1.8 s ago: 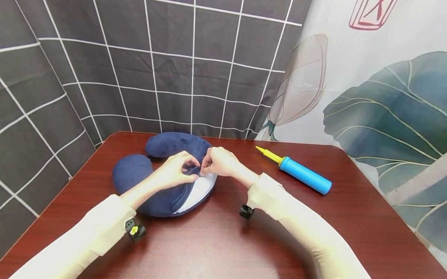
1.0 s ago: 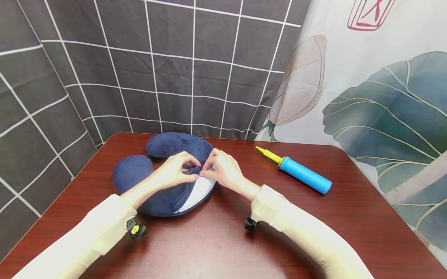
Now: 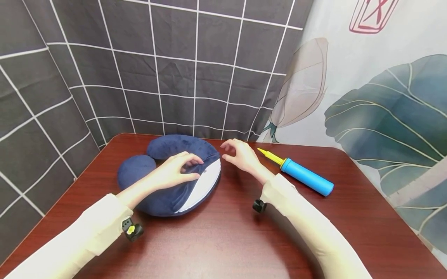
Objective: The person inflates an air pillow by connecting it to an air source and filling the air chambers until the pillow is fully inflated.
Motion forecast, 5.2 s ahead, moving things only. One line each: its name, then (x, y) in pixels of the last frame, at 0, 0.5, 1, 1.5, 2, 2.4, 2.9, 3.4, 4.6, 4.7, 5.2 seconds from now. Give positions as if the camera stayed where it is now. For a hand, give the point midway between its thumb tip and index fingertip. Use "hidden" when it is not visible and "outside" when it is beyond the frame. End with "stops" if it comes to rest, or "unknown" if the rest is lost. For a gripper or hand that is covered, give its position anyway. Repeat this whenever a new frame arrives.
left hand: (203, 171) (199, 170) (202, 174) (200, 174) (201, 175) (198, 174) (193, 183) (198, 182) stops
right hand: (225, 152) (223, 156) (223, 158) (223, 158) (225, 157) (225, 157) (227, 156) (226, 155) (223, 165) (225, 167) (226, 171)

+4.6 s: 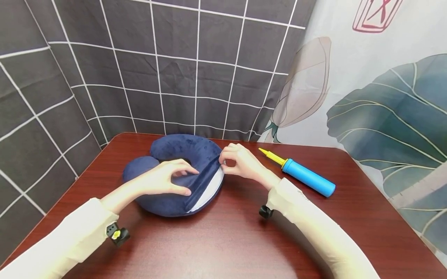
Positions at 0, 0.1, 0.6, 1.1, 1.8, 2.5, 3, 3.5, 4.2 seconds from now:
left hand: (197, 185) (197, 185) (197, 184) (204, 179) (214, 176) (214, 176) (214, 177) (219, 172) (222, 174)
right hand: (224, 165) (226, 167) (227, 171) (229, 152) (226, 155) (231, 160) (232, 166) (230, 164) (233, 169)

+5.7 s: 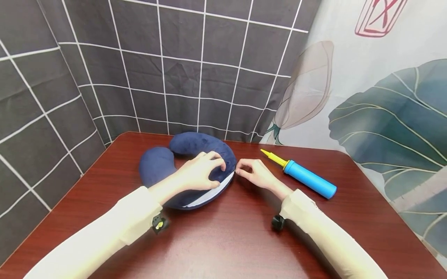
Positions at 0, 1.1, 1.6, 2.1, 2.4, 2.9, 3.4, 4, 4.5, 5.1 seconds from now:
left hand: (225, 178) (227, 180) (231, 173) (231, 175) (232, 173) (229, 172) (232, 177) (232, 177) (234, 171) (232, 158)

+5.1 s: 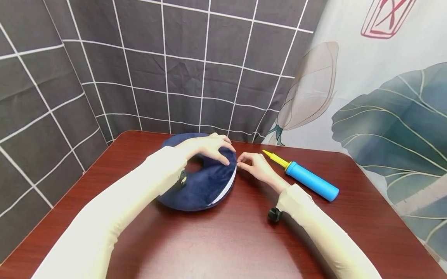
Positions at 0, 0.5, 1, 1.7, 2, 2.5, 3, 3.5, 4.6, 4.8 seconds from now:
left hand: (234, 158) (233, 162) (233, 164) (232, 168) (232, 169) (232, 171) (234, 171) stops
right hand: (240, 165) (241, 167) (240, 173) (241, 172) (242, 173) (242, 177) stops

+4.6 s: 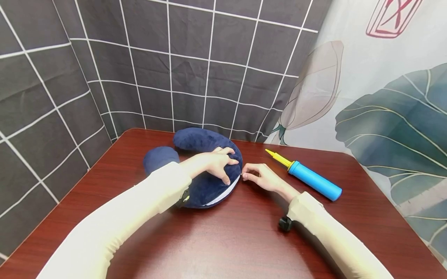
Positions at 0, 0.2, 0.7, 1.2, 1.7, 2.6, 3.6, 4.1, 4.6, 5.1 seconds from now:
left hand: (237, 173) (239, 172) (237, 174) (230, 178) (227, 186) (229, 192) (233, 190) (238, 176) stops

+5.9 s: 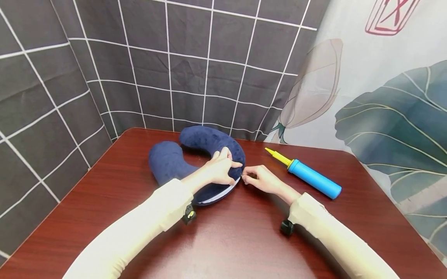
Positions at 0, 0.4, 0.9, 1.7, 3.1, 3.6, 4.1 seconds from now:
left hand: (242, 175) (240, 175) (240, 171) (239, 169) (246, 161) (243, 168) (243, 168)

